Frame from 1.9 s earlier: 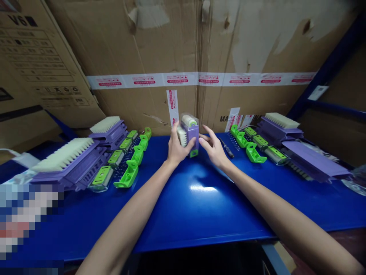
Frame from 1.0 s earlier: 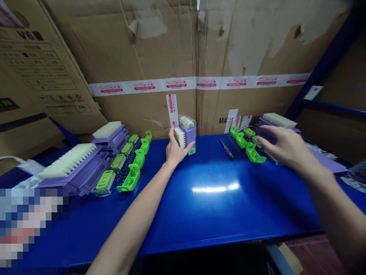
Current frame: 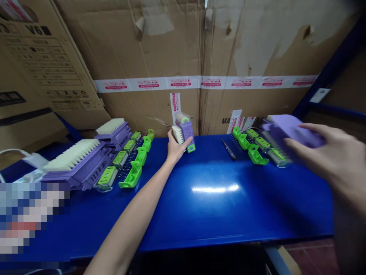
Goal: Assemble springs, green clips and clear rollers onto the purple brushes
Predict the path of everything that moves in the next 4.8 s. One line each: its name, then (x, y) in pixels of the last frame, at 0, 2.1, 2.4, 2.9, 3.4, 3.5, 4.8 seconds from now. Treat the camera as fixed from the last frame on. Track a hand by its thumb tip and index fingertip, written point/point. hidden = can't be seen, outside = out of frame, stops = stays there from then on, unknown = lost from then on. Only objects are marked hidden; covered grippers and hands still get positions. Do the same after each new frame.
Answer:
purple brush with green end and clear roller: (184, 132) hidden (312, 168) (318, 168) stops
purple brush body: (292, 134) (196, 141) (196, 143) (194, 138) (196, 140) (196, 140) (192, 140)
green end clip: (258, 157) (258, 157) (258, 157) (258, 157) (258, 157) (258, 157) (253, 133)
left hand: (191, 138)/(176, 129) (199, 149)/(198, 142) (199, 149)/(193, 135) (197, 147)/(191, 136) (193, 149)/(199, 137) (190, 147)/(197, 136) (194, 146)/(194, 140)

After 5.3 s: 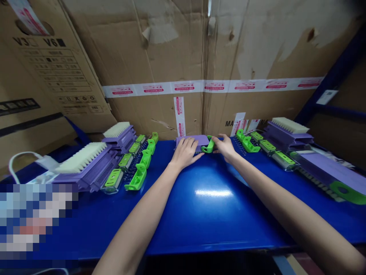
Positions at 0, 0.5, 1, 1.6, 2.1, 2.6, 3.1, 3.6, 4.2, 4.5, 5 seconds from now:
purple brush body: (194, 142) (194, 144) (200, 146) (195, 148) (195, 148) (197, 146) (194, 143) (195, 143) (201, 147) (195, 145) (194, 144)
green end clip: (209, 145) (208, 153) (213, 145) (207, 147) (206, 145) (204, 147) (202, 148) (203, 145) hidden hidden hidden
clear roller with white core: (284, 162) (284, 162) (284, 162) (284, 162) (284, 162) (284, 162) (284, 162) (271, 164) (258, 166) (228, 166) (214, 147)
green slotted clip plate: (285, 158) (285, 158) (285, 158) (285, 158) (285, 158) (285, 158) (285, 158) (273, 161) (261, 165) (230, 163) (214, 146)
left hand: (203, 153)/(198, 142) (204, 154)/(202, 148) (206, 156)/(203, 138) (199, 155)/(199, 138) (201, 155)/(200, 140) (204, 156)/(199, 139) (199, 149)/(192, 138) (196, 146)/(193, 138) (201, 153)/(199, 145) (196, 149)/(191, 143) (194, 147)/(190, 142)
right hand: (212, 137)/(216, 134) (211, 138)/(209, 138) (208, 142)/(208, 135) (207, 144)/(206, 135) (203, 147)/(204, 134) (207, 141)/(209, 134) (239, 134)/(237, 131) (270, 155)/(270, 155) (260, 165)/(252, 155) (225, 164)/(220, 156) (214, 147)/(209, 143)

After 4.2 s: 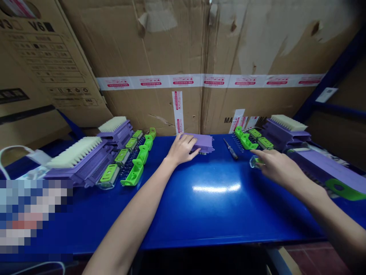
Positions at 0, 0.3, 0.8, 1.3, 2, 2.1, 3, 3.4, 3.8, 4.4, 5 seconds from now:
purple brush body: (199, 143) (193, 141) (192, 140) (192, 139) (192, 139) (191, 139) (191, 136) (188, 134) stops
clear roller with white core: (256, 163) (226, 163) (212, 143) (216, 145) (218, 147) (219, 147) (220, 146) (220, 146) (220, 146) (220, 146) hidden
green slotted clip plate: (259, 161) (229, 160) (212, 142) (216, 143) (221, 141) (222, 141) (202, 152) (203, 156) (198, 153) (186, 142) (188, 146)
metal coil spring: hidden hidden hidden hidden hidden hidden hidden hidden hidden (223, 127) (209, 141)
left hand: (199, 149)/(198, 142) (194, 145)/(189, 139) (192, 144)/(188, 138) (192, 143)/(188, 138) (192, 143)/(189, 137) (192, 143)/(189, 137) (188, 142)/(189, 135) (201, 154)/(200, 152) (201, 154)/(197, 151) (190, 142)/(190, 141) (194, 143)/(193, 144)
right hand: (258, 162)/(250, 152) (223, 160)/(218, 152) (212, 143)/(208, 140) (213, 145)/(213, 137) (214, 142)/(217, 136) (214, 142)/(216, 139) (204, 147)/(199, 142) (213, 141)/(208, 137) (238, 143)/(236, 139) (230, 131)/(227, 125) (209, 138)/(212, 132)

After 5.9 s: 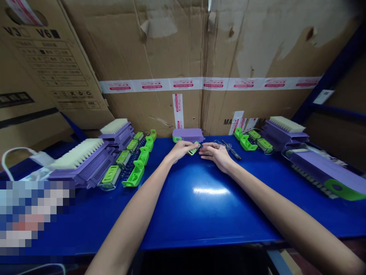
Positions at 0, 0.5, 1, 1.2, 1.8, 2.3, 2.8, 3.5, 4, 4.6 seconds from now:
metal coil spring: (222, 147) (221, 147) (222, 147) (217, 148) (214, 149) (214, 148) (213, 148) stops
left hand: (200, 146)/(199, 148) (199, 149)/(199, 149) (200, 148)/(197, 148) (200, 150)/(197, 145) (199, 152)/(200, 139) (199, 150)/(200, 142) (198, 152)/(199, 142) (198, 151)/(202, 143) (199, 151)/(203, 144) (199, 154)/(203, 145)
right hand: (203, 146)/(202, 145) (201, 149)/(201, 143) (202, 146)/(203, 142) (201, 148)/(201, 144) (200, 150)/(199, 146) (199, 150)/(200, 146) (198, 152)/(198, 148) (200, 150)/(197, 147) (200, 153)/(198, 149) (199, 154)/(197, 150)

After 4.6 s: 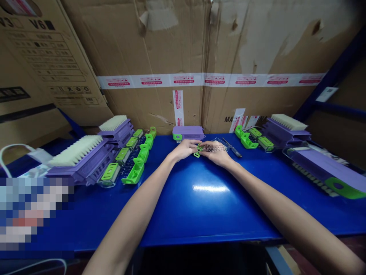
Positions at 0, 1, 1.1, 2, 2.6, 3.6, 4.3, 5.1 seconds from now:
purple brush body: (189, 133) (189, 133) (189, 133) (189, 133) (189, 133) (197, 138) (193, 140) (195, 141)
green slotted clip plate: (197, 150) (199, 144) (199, 144) (199, 141) (213, 137) (215, 136) (207, 134) (210, 134)
metal coil spring: (213, 148) (204, 140) (201, 143) (215, 134) (205, 125) hidden hidden hidden
left hand: (199, 152)/(204, 143) (200, 151)/(203, 138) (201, 152)/(202, 137) (206, 149)/(199, 139) (204, 145)/(199, 138) (197, 147)/(195, 142) (200, 149)/(195, 130) (200, 148)/(198, 132)
right hand: (199, 152)/(198, 147) (200, 149)/(198, 142) (200, 148)/(198, 142) (202, 142)/(203, 138) (212, 134)/(215, 128) (212, 134)/(216, 128) (206, 134)/(210, 125) (208, 133)/(210, 127)

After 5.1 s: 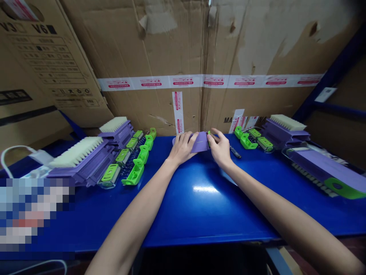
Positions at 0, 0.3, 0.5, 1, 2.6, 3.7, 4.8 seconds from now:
clear roller with white core: hidden hidden hidden (215, 145) (216, 146) hidden (207, 142)
left hand: (199, 149)/(198, 133) (199, 150)/(198, 133) (198, 149)/(196, 132) (195, 146)/(190, 129) (194, 146)/(188, 128) (192, 148)/(197, 131) (191, 148)/(197, 133)
right hand: (207, 135)/(209, 128) (207, 135)/(209, 130) (207, 135)/(206, 132) (213, 139)/(214, 137) (215, 143)/(214, 136) unknown

